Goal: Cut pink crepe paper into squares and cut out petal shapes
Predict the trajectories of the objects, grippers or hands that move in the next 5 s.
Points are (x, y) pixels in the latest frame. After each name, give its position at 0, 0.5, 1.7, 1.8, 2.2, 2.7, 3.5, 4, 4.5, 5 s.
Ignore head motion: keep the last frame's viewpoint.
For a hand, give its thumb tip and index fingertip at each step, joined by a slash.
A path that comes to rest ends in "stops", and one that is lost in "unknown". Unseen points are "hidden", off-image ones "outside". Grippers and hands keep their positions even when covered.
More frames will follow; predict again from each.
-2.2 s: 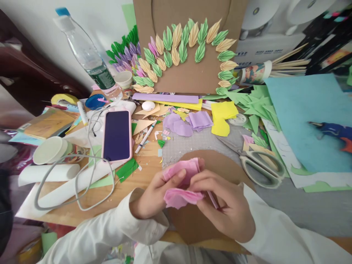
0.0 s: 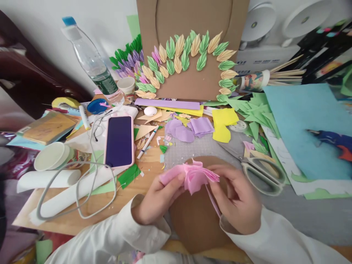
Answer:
stack of pink crepe paper squares: (199, 177) (197, 179) (196, 179) (197, 179) (195, 178) (197, 176) (189, 184) (191, 185) (193, 181) (201, 221)
left hand: (186, 173)/(196, 165) (182, 172)/(194, 169) (187, 180)/(186, 179) (186, 181)/(187, 181) (199, 191)/(188, 177) (190, 181)/(185, 176) (197, 201)/(204, 166) (191, 191)/(203, 162) (185, 183)/(197, 173) (212, 225)/(226, 232)
right hand: (210, 180)/(208, 175) (208, 183)/(205, 178) (205, 180)/(203, 175) (206, 178)/(204, 175) (205, 178)/(204, 176) (211, 171)/(211, 168) (200, 182)/(200, 183) (199, 184)/(199, 180) (197, 180)/(198, 179) (205, 204)/(202, 204)

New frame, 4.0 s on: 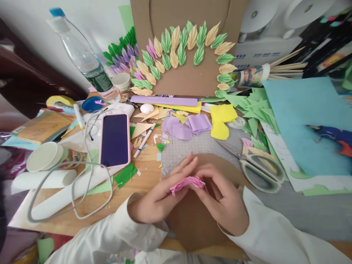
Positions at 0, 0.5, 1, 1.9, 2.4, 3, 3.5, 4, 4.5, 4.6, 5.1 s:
stack of pink crepe paper squares: (188, 184) (189, 180) (197, 222) (187, 213) (196, 210) (206, 181) (202, 182) (196, 187) (188, 189) (184, 179) (179, 169)
folded pink crepe paper stack: hidden hidden hidden hidden (181, 187) (144, 127) (150, 115) stops
thin pink paper strip: hidden hidden hidden hidden hidden (219, 214) (225, 221) (218, 212) (211, 202) (210, 200) (218, 200)
left hand: (188, 190)/(199, 161) (181, 182)/(193, 172) (207, 226)/(222, 233) (195, 218)/(200, 231) (203, 215)/(201, 212) (151, 124)/(150, 129) (151, 117)/(144, 103) (207, 195)/(204, 182) (194, 190)/(199, 179) (190, 182)/(197, 188) (186, 175)/(192, 177)
right hand: (195, 183)/(195, 179) (194, 179)/(195, 178) (201, 204)/(198, 204) (202, 213)/(195, 216) (201, 201)/(193, 205) (210, 177)/(206, 178) (205, 177)/(202, 181) (198, 183)/(193, 182) (193, 182)/(191, 185) (204, 172)/(202, 174) (234, 211)/(219, 212)

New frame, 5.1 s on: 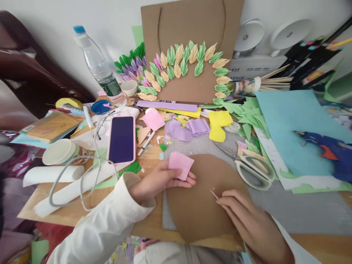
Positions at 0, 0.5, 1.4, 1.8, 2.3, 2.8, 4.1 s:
stack of pink crepe paper squares: (180, 165) (182, 169) (192, 188) (192, 185) (194, 180) (194, 180) (189, 180)
rounded brown cardboard piece: (203, 195) (208, 194) (201, 179) stops
left hand: (187, 170)/(192, 173) (188, 177)/(194, 178) (196, 180)/(199, 195) (196, 180)/(200, 178) (193, 176)/(195, 178) (197, 182)/(203, 180) (199, 178)/(201, 181)
right hand: (229, 204)/(216, 206) (266, 254)/(256, 227) (198, 177)/(195, 180) (200, 177)/(202, 180) (206, 168)/(201, 170) (209, 167)/(204, 167) (206, 191)/(207, 200)

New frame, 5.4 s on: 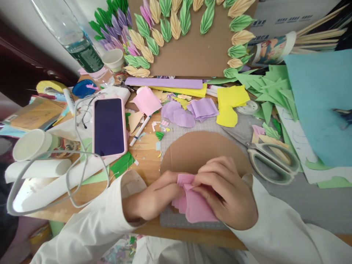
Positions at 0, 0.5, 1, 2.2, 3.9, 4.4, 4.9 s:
stack of pink crepe paper squares: (193, 199) (195, 200) (195, 199) (193, 189) (195, 194) stops
left hand: (188, 187)/(184, 199) (186, 198)/(190, 200) (191, 198)/(188, 202) (200, 185)/(213, 194) (187, 188)/(204, 201) (187, 189)/(187, 201) (191, 187)/(196, 202)
right hand: (196, 181)/(194, 186) (196, 180)/(195, 186) (194, 180)/(196, 186) (203, 179)/(197, 187) (200, 181)/(201, 188) (200, 179)/(201, 187) (200, 178)/(201, 186)

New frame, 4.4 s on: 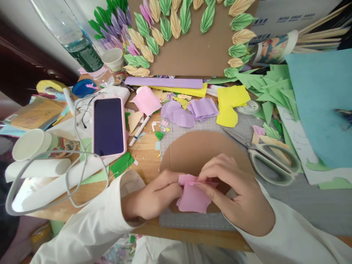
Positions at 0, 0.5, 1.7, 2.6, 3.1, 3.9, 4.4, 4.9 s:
stack of pink crepe paper squares: (193, 194) (194, 194) (196, 187) (198, 185) (197, 181) (193, 180) stops
left hand: (186, 190)/(186, 201) (190, 188)/(195, 203) (201, 188)/(212, 180) (197, 185)/(218, 175) (192, 185)/(211, 160) (182, 165)/(199, 165) (184, 169)/(208, 166) (194, 187)/(214, 170)
right hand: (199, 179)/(200, 188) (199, 178)/(200, 187) (207, 174)/(203, 180) (204, 172)/(202, 173) (212, 180)/(222, 175) (218, 178)/(225, 185) (206, 174)/(213, 183) (203, 178)/(207, 183)

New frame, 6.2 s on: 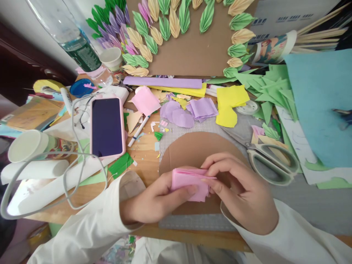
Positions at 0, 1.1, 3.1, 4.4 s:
stack of pink crepe paper squares: (191, 183) (198, 180) outside (187, 205)
left hand: (197, 188)/(214, 174) (196, 185)/(195, 200) outside (188, 209)/(197, 204)

